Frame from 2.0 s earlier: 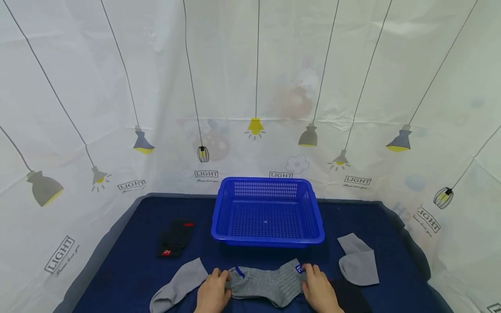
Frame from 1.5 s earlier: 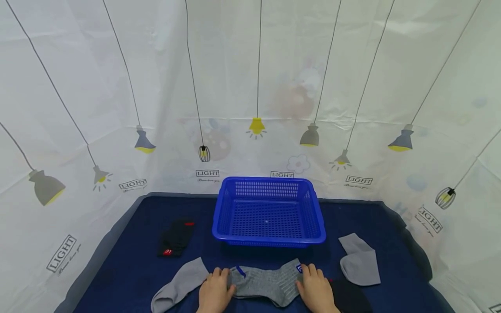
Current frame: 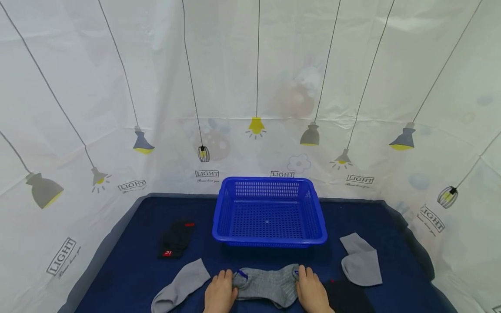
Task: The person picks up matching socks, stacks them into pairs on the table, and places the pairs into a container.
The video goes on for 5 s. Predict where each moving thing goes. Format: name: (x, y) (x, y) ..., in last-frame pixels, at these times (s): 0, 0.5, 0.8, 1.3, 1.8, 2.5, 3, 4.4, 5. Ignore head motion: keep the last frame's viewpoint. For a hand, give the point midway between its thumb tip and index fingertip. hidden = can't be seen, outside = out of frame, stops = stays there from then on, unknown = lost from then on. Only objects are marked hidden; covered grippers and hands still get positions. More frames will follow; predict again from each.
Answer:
gray sock pair with blue logos: (267, 284) (268, 281) (269, 278) (271, 265) (271, 246) (272, 224) (271, 214) (269, 219) (268, 223)
left hand: (236, 279) (235, 274) (235, 272) (235, 256) (236, 238) (239, 215) (242, 205) (246, 201) (247, 202)
right hand: (297, 273) (300, 267) (303, 266) (307, 253) (307, 234) (306, 214) (302, 203) (290, 201) (288, 204)

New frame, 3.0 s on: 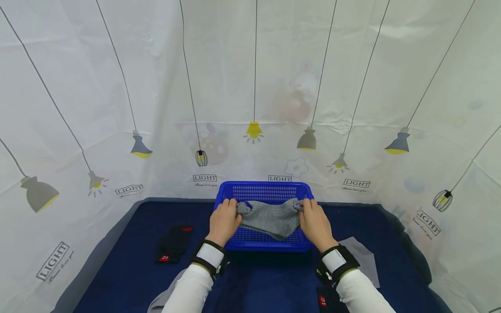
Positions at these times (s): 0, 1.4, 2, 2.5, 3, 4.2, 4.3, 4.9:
gray sock pair with blue logos: (268, 217) (266, 223) (266, 227) stops
left hand: (239, 209) (244, 205) (244, 206) (243, 208) (239, 212) (243, 218) (243, 220) (248, 238)
right hand: (299, 207) (288, 205) (286, 207) (288, 211) (290, 216) (286, 218) (286, 220) (282, 236)

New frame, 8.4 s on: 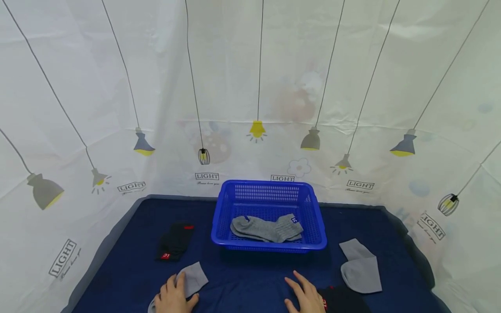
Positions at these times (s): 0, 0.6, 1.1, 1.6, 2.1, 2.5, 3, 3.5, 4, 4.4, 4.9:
plain light gray sock: (185, 283) (184, 284) (191, 283) (209, 281) (233, 282) (250, 283) (266, 283) stops
left hand: (195, 280) (191, 282) (197, 278) (215, 275) (237, 274) (252, 275) (266, 277) (271, 278) (274, 279) (270, 277) (259, 278)

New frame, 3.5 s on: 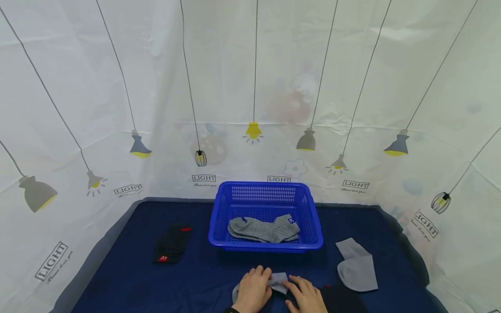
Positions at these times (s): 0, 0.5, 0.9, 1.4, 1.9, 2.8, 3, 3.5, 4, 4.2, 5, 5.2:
plain light gray sock: (268, 283) (269, 284) (269, 283) (266, 285) (263, 286) (263, 286) (263, 287) (262, 288) (268, 283) (269, 281) (266, 274) (265, 273)
left hand: (269, 278) (272, 280) (268, 278) (256, 279) (244, 281) (241, 287) (241, 286) (241, 285) (245, 277) (245, 273) (241, 260) (240, 259)
right hand: (282, 287) (282, 288) (282, 287) (281, 283) (283, 278) (278, 283) (278, 282) (279, 280) (289, 271) (292, 269) (288, 266) (287, 265)

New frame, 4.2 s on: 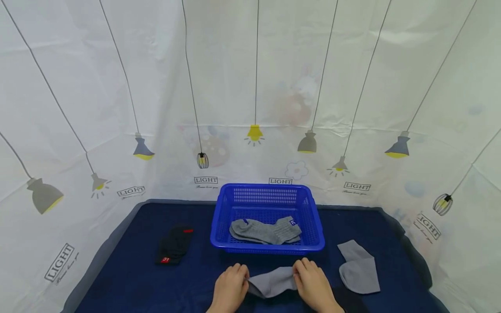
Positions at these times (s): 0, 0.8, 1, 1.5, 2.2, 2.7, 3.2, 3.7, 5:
plain light gray sock: (271, 283) (268, 275) (267, 275) (268, 285) (268, 293) stops
left hand: (246, 274) (243, 261) (242, 260) (244, 275) (244, 292) (244, 296) (243, 292) (240, 278) (245, 280)
right hand: (293, 270) (289, 268) (288, 266) (289, 272) (290, 280) (290, 283) (290, 283) (291, 282) (286, 287)

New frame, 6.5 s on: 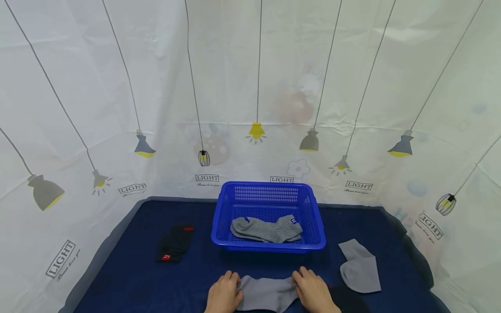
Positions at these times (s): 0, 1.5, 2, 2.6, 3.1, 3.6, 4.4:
right hand: (294, 281) (293, 273) (298, 271) (298, 275) (299, 270) (300, 271) (303, 263)

